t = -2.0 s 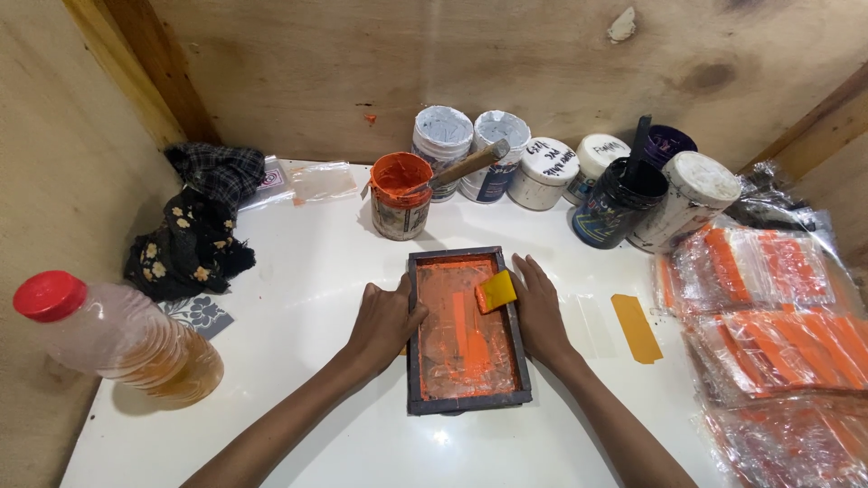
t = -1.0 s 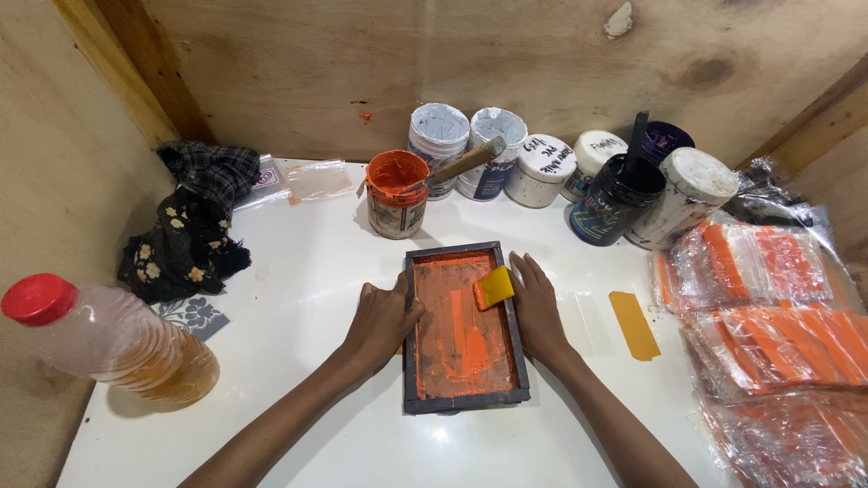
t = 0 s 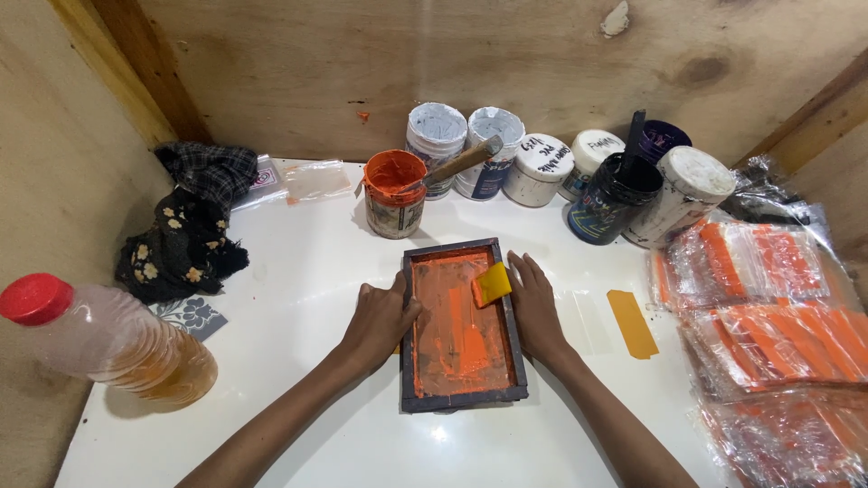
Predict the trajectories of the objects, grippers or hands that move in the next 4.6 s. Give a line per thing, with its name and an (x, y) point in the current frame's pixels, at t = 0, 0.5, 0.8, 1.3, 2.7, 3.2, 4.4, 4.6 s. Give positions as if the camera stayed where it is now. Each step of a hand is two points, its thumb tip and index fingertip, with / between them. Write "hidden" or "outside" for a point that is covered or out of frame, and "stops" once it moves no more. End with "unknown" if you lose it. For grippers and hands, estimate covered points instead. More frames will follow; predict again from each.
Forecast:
dark wooden screen-printing frame with orange ink: (460, 325) (460, 323) (459, 321) (457, 320) (350, 286) (363, 294) (479, 323) (476, 324)
small yellow squeegee: (491, 285) (491, 285) (491, 285) (491, 285) (390, 229) (402, 240) (503, 288) (503, 288)
clear plastic sheet with orange stripes: hidden hidden hidden hidden (451, 319) (457, 319) (407, 327) (406, 327)
left hand: (415, 298)/(406, 281) (415, 296)/(404, 280) (417, 295)/(405, 278) (415, 292)/(401, 273) (289, 257)/(274, 236) (309, 260)/(292, 236) (392, 299)/(391, 291) (390, 298)/(390, 291)
right hand: (502, 285)/(499, 259) (503, 287)/(498, 260) (502, 289)/(501, 261) (494, 299)/(498, 260) (457, 331)/(437, 317) (489, 306)/(462, 296) (521, 324)/(523, 297) (517, 324)/(521, 297)

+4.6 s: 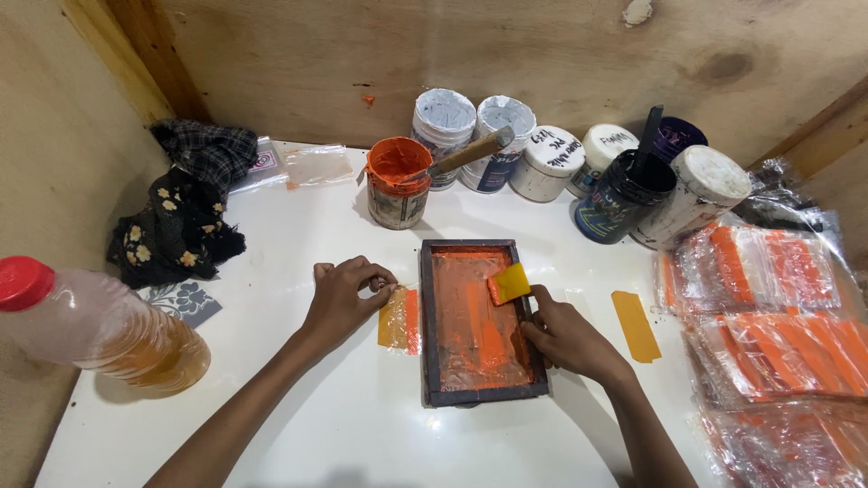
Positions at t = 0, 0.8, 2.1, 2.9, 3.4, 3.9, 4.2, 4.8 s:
small yellow squeegee: (509, 285) (509, 285) (484, 255) (485, 298) (475, 335) (479, 276) (468, 254) (463, 297)
left hand: (392, 291)/(392, 283) (392, 289)/(389, 280) (437, 336)/(433, 272) stops
right hand: (521, 322)/(526, 295) (514, 327)/(524, 305) (489, 256)/(488, 253) (492, 312)/(489, 300) (485, 350)/(485, 338) (491, 275)/(491, 269) (474, 254)/(476, 253) (479, 299)/(474, 303)

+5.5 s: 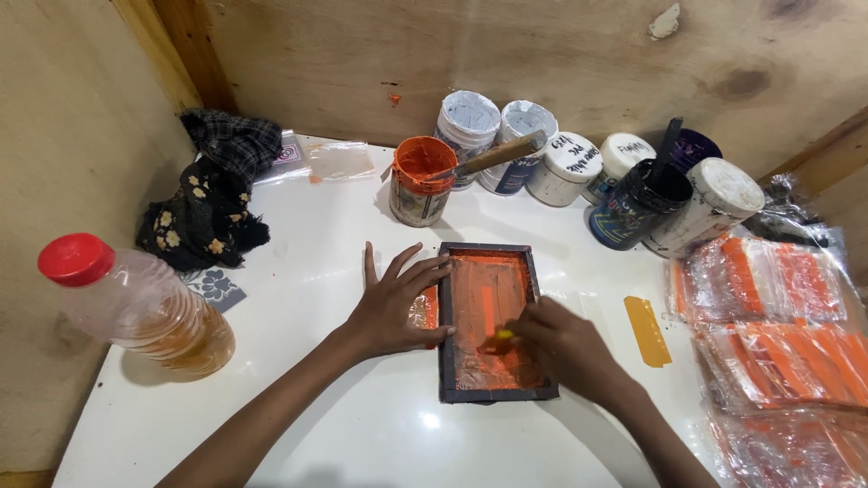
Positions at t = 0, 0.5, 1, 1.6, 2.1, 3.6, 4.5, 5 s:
small yellow squeegee: (499, 339) (503, 357) (497, 352) (487, 281) (520, 262) (525, 287) stops
left hand: (453, 334)/(451, 268) (453, 334)/(451, 268) (453, 336)/(451, 269) (455, 334)/(451, 273) (454, 317)/(447, 267) (414, 288)/(405, 291) stops
right hand: (519, 340)/(505, 326) (512, 348)/(506, 338) (502, 354)/(500, 330) (491, 279)/(497, 272) (524, 259)/(536, 252) (531, 308)/(528, 278) stops

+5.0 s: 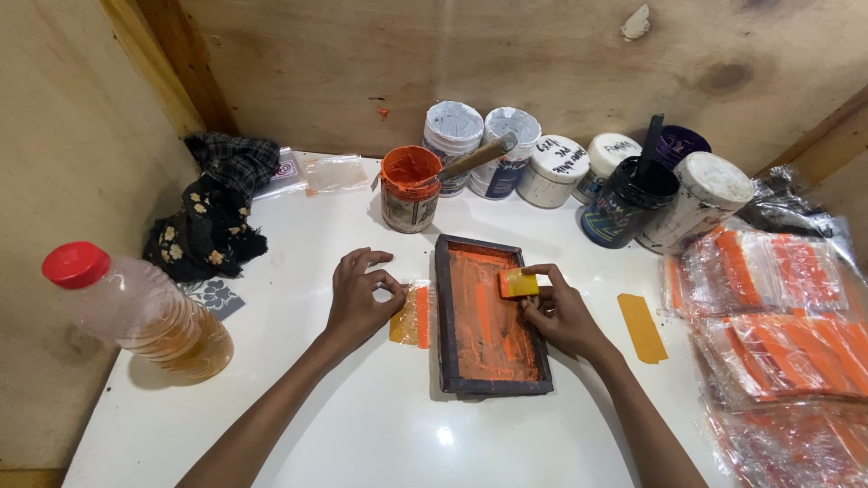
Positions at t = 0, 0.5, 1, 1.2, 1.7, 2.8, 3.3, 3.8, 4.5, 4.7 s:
dark wooden screen-printing frame with orange ink: (490, 314) (518, 301) (522, 300) (506, 312) (497, 319) (496, 321) (499, 321) (501, 327) (505, 335) (505, 342)
small yellow squeegee: (518, 283) (537, 271) (548, 269) (533, 277) (525, 282) (525, 284) (525, 281) (517, 270) (491, 251) (491, 254)
clear plastic sheet with orange stripes: (420, 316) (428, 317) (425, 316) (424, 315) (422, 316) (422, 315) (424, 298) stops
left hand: (405, 291)/(399, 295) (403, 293)/(397, 298) (389, 293)/(389, 297) (389, 294)/(388, 298) (388, 294)/(385, 298) (394, 287)/(381, 293) (464, 369)/(457, 306) (474, 410)/(459, 317) stops
right hand: (527, 306)/(523, 272) (547, 292)/(543, 259) (558, 290)/(556, 259) (546, 298)/(542, 268) (538, 305)/(531, 273) (529, 306)/(529, 277) (530, 290)/(535, 274) (531, 264)/(528, 239) (504, 254)/(497, 251) (503, 262)/(494, 256)

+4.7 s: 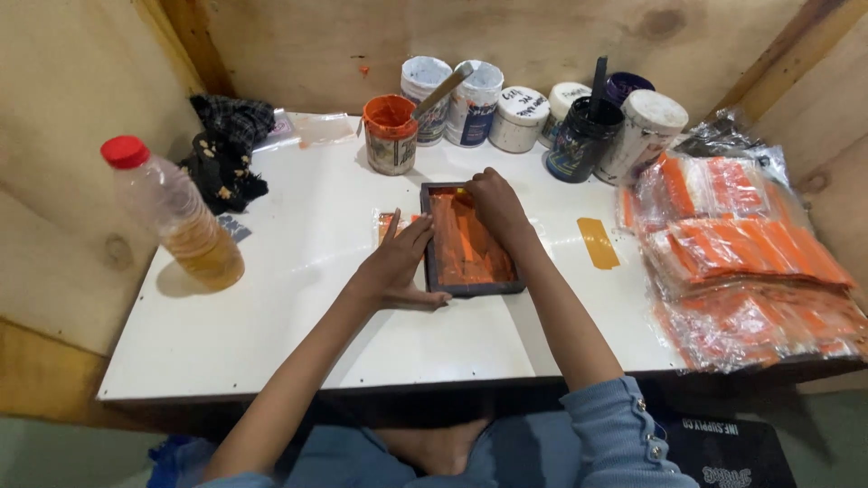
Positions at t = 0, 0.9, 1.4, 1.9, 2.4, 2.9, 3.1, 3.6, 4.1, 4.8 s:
small yellow squeegee: (464, 191) (458, 197) (460, 197) (460, 197) (464, 189) (489, 188) (489, 188) (481, 190) hidden hidden
right hand: (475, 198)/(467, 193) (466, 206)/(465, 198) (469, 203)/(464, 200) (470, 207)/(466, 204) (475, 187)/(478, 199) (486, 192)/(486, 179) (487, 193)/(489, 182) (486, 192)/(486, 188) (485, 202)/(474, 202) (464, 199)/(457, 196)

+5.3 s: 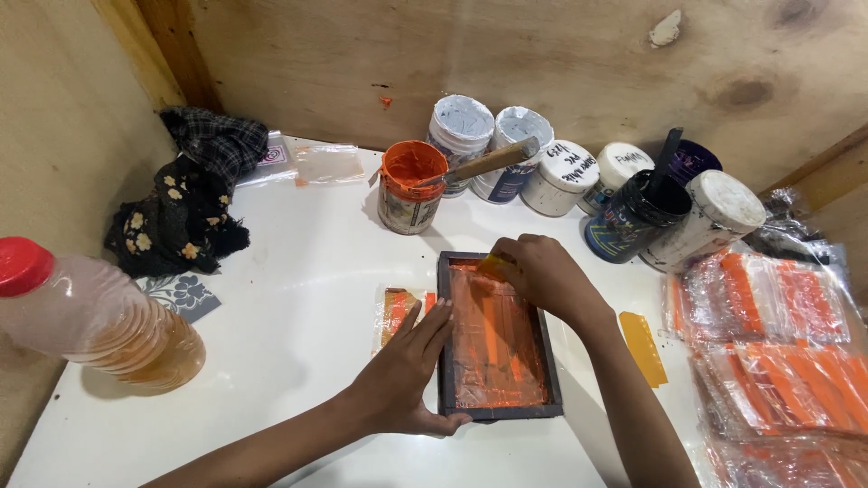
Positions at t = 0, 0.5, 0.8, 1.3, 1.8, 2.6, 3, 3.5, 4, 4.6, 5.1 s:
small yellow squeegee: (491, 267) (484, 269) (482, 270) (478, 274) (482, 270) (482, 274) (486, 284) (490, 306) (495, 337) (501, 369) (504, 312)
right hand: (497, 261)/(495, 261) (486, 270)/(486, 267) (495, 274)/(480, 266) (492, 284)/(483, 277) (485, 275)/(477, 267) (487, 281)/(476, 273) (486, 291)/(479, 278) (487, 314)/(485, 304) (497, 344)/(485, 330) (500, 377)/(490, 369) (501, 310)/(495, 312)

